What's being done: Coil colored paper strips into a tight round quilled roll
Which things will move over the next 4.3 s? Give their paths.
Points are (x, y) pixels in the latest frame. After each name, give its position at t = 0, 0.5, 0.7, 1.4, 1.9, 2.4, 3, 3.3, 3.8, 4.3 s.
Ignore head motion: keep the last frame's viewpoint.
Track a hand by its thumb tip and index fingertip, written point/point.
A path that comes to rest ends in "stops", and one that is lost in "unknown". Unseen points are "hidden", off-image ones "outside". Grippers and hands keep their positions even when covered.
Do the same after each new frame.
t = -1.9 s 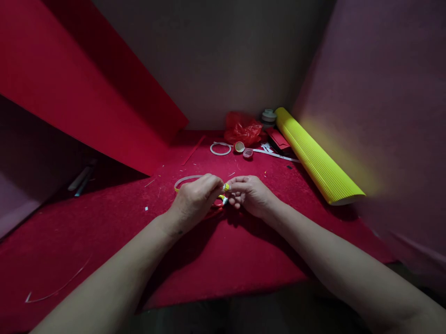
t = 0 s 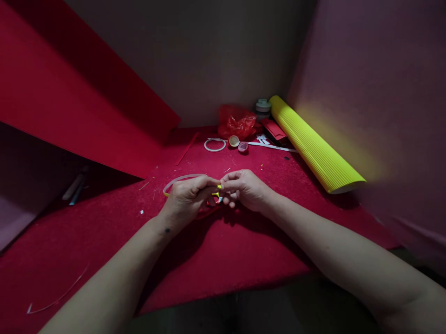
yellow corrugated paper strip: (220, 186) (220, 184) (220, 185) (216, 192) (215, 189) (215, 186) (205, 175) (206, 176) (210, 176) (215, 175)
left hand: (218, 189)/(221, 188) (215, 187)/(219, 183) (215, 184)/(215, 188) (216, 191)/(214, 195) (211, 187)/(211, 192) (211, 186)/(214, 187) (214, 198)/(223, 192) (214, 197)/(222, 191) (217, 198)/(222, 193) (215, 182)/(217, 184)
right hand: (219, 190)/(221, 188) (217, 187)/(222, 186) (216, 187)/(221, 187) (215, 192)/(218, 192) (214, 189)/(216, 188) (220, 184)/(219, 182) (219, 183)/(229, 190) (220, 185)/(231, 191) (224, 188)/(234, 188) (227, 182)/(233, 183)

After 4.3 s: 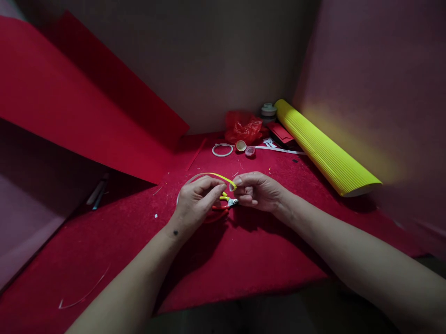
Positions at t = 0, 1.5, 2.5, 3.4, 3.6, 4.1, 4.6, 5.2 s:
left hand: (225, 186)/(227, 188) (235, 195)/(227, 185) (227, 192)/(230, 187) (228, 192)/(233, 190) (223, 188)/(220, 174) (230, 191)/(233, 189) (227, 191)/(231, 187) (226, 190)/(230, 188)
right hand: (236, 186)/(243, 187) (231, 185)/(237, 187) (230, 188)/(232, 188) (229, 191)/(233, 192) (231, 186)/(233, 188) (234, 185)/(235, 187) (231, 186)/(229, 188) (230, 187)/(228, 188)

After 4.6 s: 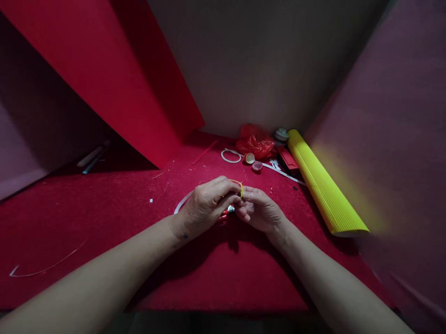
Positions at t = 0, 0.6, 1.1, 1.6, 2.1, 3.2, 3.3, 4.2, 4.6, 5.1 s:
yellow corrugated paper strip: (242, 189) (240, 189) (239, 189) (238, 188) (233, 185) (236, 184) (237, 185) (235, 187) stops
left hand: (238, 198)/(242, 195) (237, 196)/(240, 196) (234, 194)/(239, 196) (232, 193)/(237, 193) (232, 188)/(232, 188) (232, 193)/(233, 196) (231, 194)/(233, 196) (231, 193)/(235, 193) (236, 191)/(238, 196) (234, 191)/(236, 192)
right hand: (242, 194)/(237, 195) (241, 194)/(237, 195) (239, 194)/(239, 196) (238, 193)/(239, 194) (235, 200)/(235, 191) (236, 194)/(238, 192) stops

